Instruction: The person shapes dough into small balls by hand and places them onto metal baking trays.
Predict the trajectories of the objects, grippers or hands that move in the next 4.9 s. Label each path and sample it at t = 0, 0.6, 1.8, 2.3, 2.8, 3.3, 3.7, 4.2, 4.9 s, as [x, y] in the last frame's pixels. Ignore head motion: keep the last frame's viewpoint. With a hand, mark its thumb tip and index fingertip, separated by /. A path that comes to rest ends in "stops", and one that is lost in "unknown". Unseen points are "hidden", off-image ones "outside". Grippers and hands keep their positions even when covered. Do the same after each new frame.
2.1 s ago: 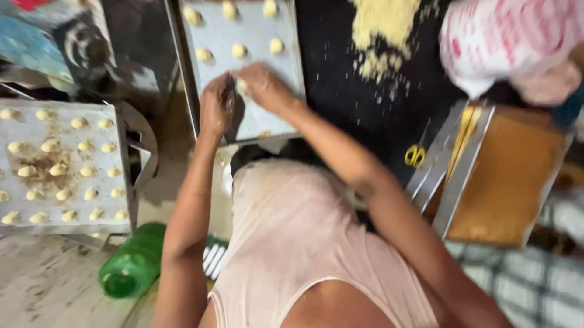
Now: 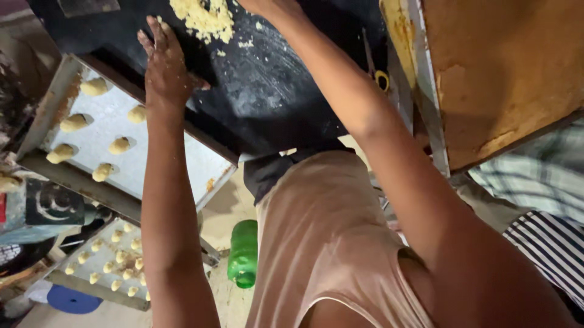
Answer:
small yellow dough ball: hidden hidden hidden hidden hidden [274, 34] [283, 81] [292, 80] hidden
left hand: [211, 89]/[163, 25] [208, 93]/[165, 28] [213, 88]/[164, 21] [214, 91]/[162, 27] [210, 91]/[154, 28] [218, 97]/[165, 35] [218, 97]/[165, 35] [224, 93]/[174, 37] [228, 85]/[177, 29]

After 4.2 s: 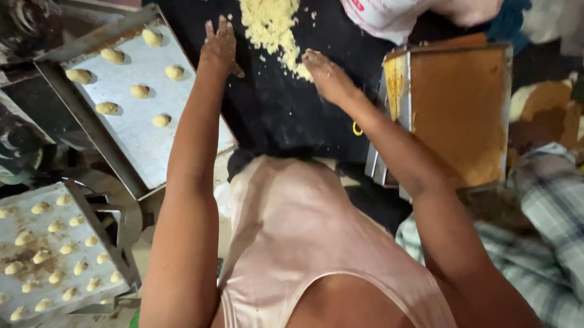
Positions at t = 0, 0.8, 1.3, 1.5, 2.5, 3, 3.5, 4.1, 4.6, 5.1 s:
small yellow dough ball: [306, 72] hidden hidden hidden [271, 65] [272, 68] [274, 71] hidden hidden hidden
right hand: [310, 75]/[299, 56] [301, 72]/[294, 58] [286, 79]/[276, 58] [286, 78]/[277, 63] [282, 71]/[271, 55] [274, 74]/[259, 53] [274, 79]/[267, 54] [281, 77]/[274, 66] [276, 70]/[270, 56] [280, 78]/[272, 63]

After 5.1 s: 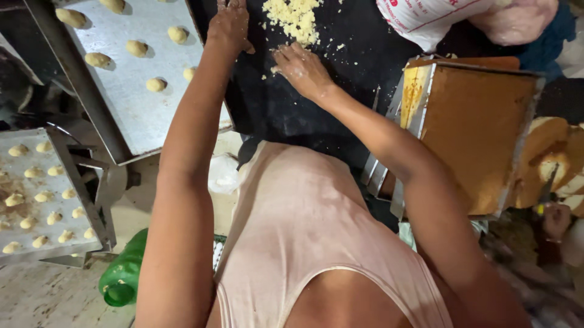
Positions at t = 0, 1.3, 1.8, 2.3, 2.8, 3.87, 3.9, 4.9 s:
small yellow dough ball: [156, 85] [156, 85] [156, 85] [156, 85] [156, 85] hidden hidden [131, 95]
small yellow dough ball: hidden [284, 65] [281, 66] [276, 65] [270, 64] [273, 66] [272, 66] [123, 92]
left hand: [251, 53]/[240, 1] [255, 59]/[247, 4] [255, 57]/outside [258, 55]/[248, 7] [224, 65]/[213, 33] [157, 104]/[158, 84] [157, 104]/[157, 84] [105, 114]/[97, 90]
right hand: [285, 69]/[279, 51] [287, 77]/[288, 50] [282, 75]/[276, 52] [283, 73]/[276, 64] [270, 80]/[260, 48] [259, 83]/[255, 58] [260, 81]/[256, 58] [166, 95]/[155, 68]

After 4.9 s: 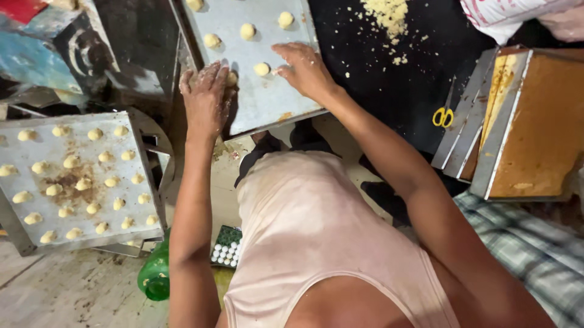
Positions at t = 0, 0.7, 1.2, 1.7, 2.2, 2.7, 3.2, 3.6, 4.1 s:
small yellow dough ball: [231, 79] [209, 88] [195, 94] stops
small yellow dough ball: hidden [288, 59] [262, 70] stops
left hand: [224, 93]/[224, 69] [255, 62]/[254, 39] [338, 62]/[340, 40] [316, 48]/[314, 24] [321, 55]/[318, 25] [324, 60]/[325, 27] [327, 64]/[327, 30] [323, 64]/[323, 28] [330, 63]/[330, 28]
right hand: [275, 77]/[270, 50] [291, 46]/[287, 34] [375, 31]/[407, 5] [356, 23]/[353, 2] [385, 20]/[373, 4] [369, 28]/[370, 17] [387, 51]/[388, 33] [392, 42]/[392, 30] [395, 67]/[395, 51]

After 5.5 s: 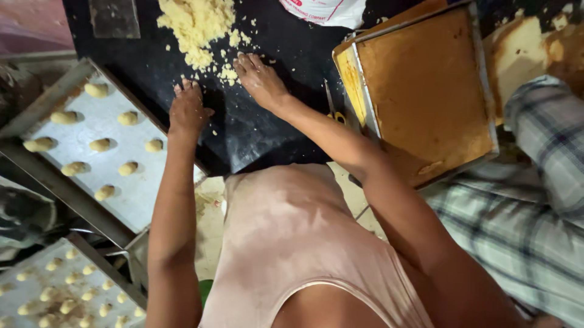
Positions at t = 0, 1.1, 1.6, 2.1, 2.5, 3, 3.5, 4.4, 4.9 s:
left hand: [211, 113]/[194, 84] [210, 109]/[191, 80] [210, 110]/[191, 82] [213, 110]/[194, 79] [213, 111]/[195, 80] [213, 110]/[194, 80] [214, 109]/[195, 80] [220, 99]/[203, 71] [217, 105]/[201, 78]
right hand: [250, 70]/[237, 55] [260, 63]/[235, 39] [240, 71]/[233, 55] [253, 62]/[232, 54] [246, 69]/[236, 54] [250, 73]/[236, 55] [247, 82]/[240, 62] [260, 76]/[252, 59] [261, 79]/[249, 70]

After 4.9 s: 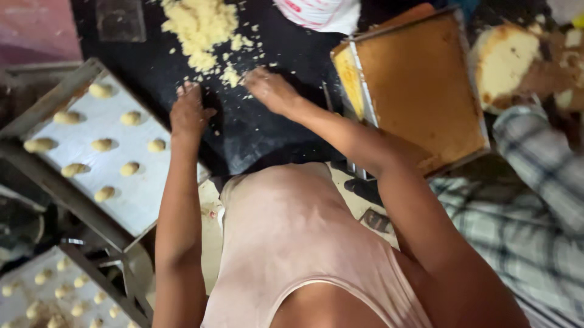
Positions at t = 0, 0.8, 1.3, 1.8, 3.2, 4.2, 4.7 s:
left hand: [212, 113]/[195, 87] [216, 114]/[196, 84] [226, 106]/[205, 78] [237, 103]/[218, 79] [232, 113]/[216, 88] [231, 117]/[216, 91] [235, 115]/[220, 89]
right hand: [254, 88]/[242, 79] [250, 98]/[239, 88] [262, 97]/[251, 85] [268, 91]/[268, 80] [264, 103]/[263, 96] [266, 111]/[254, 94] [265, 112]/[260, 96]

